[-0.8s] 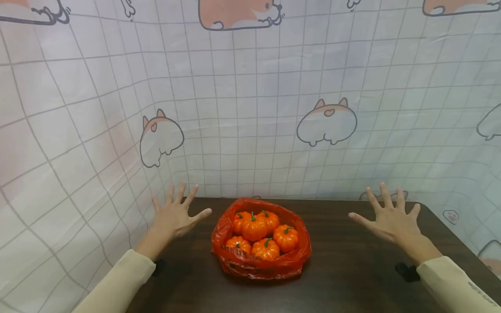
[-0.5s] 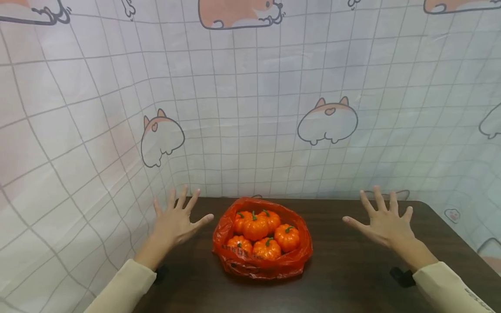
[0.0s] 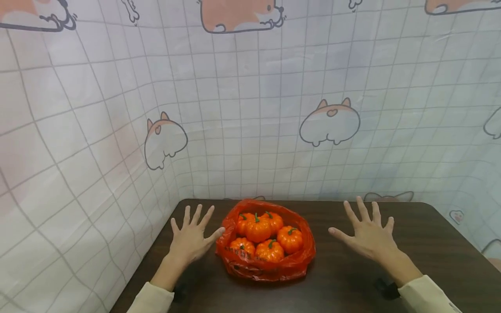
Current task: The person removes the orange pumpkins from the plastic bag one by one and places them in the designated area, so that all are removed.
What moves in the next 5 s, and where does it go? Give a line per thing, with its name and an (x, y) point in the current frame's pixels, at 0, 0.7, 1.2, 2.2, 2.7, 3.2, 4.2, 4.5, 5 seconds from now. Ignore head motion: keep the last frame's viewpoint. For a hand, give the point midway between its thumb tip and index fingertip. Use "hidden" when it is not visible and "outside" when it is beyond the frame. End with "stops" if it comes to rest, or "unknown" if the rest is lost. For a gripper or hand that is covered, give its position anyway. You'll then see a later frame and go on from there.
small orange pumpkin: (258, 229) (258, 229) (258, 229) (258, 229) (257, 228) (259, 228) (268, 221) (275, 220) (297, 215)
left hand: (219, 214) (225, 214) (224, 218) (225, 222) (225, 223) (225, 223) (225, 224) (225, 225) (225, 228)
right hand: (334, 212) (302, 219) (280, 217) (261, 217) (258, 222) (259, 222) (266, 216) (276, 214) (296, 209)

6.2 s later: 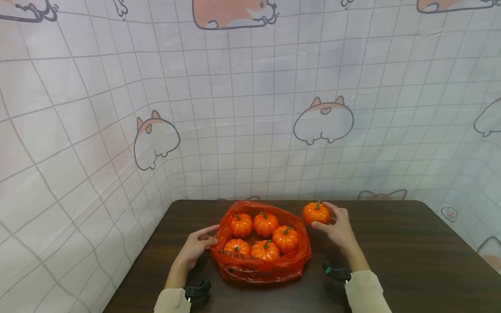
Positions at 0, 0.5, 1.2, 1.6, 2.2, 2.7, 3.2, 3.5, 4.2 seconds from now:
right hand: (314, 210) (319, 217) (320, 218) (320, 216) (319, 215) (319, 215) (321, 214) (329, 213) (307, 203)

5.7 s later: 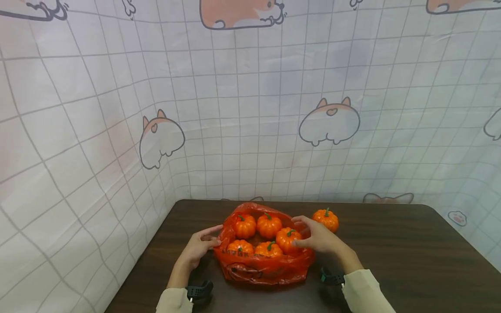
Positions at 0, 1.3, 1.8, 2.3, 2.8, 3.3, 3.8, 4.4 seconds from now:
small orange pumpkin: (289, 240) (290, 239) (291, 235) (295, 228) (304, 220) (313, 214) (323, 210) (337, 206)
right hand: (289, 229) (288, 233) (288, 229) (293, 221) (303, 214) (312, 209) (321, 204) (334, 201)

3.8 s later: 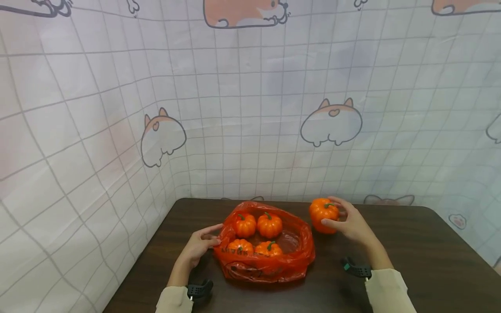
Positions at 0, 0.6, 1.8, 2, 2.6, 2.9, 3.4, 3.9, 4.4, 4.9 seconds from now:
small orange pumpkin: (323, 211) (338, 207) (353, 219) stops
right hand: (321, 205) (334, 203) (349, 214) (349, 216) (348, 217) (348, 216) (349, 216) (349, 216) (351, 216) (353, 200)

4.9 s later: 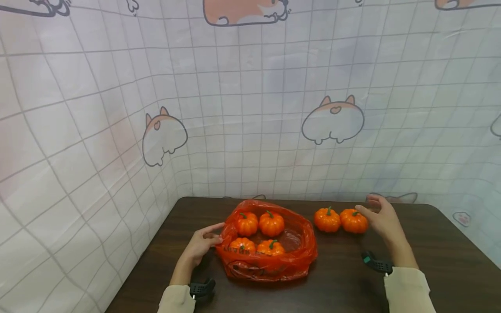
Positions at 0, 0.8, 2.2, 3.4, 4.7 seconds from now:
small orange pumpkin: (271, 250) (271, 250) (271, 250) (273, 249) (282, 237)
right hand: (355, 198) (302, 205) (274, 242) (274, 242) (281, 229)

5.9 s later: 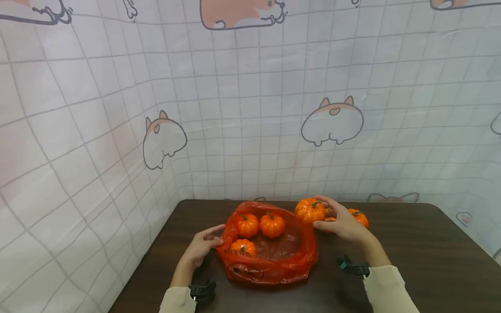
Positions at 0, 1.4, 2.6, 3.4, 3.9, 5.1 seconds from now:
small orange pumpkin: (311, 212) (358, 199) (384, 213) (385, 220) stops
right hand: (311, 208) (356, 194) (382, 209) (384, 215) stops

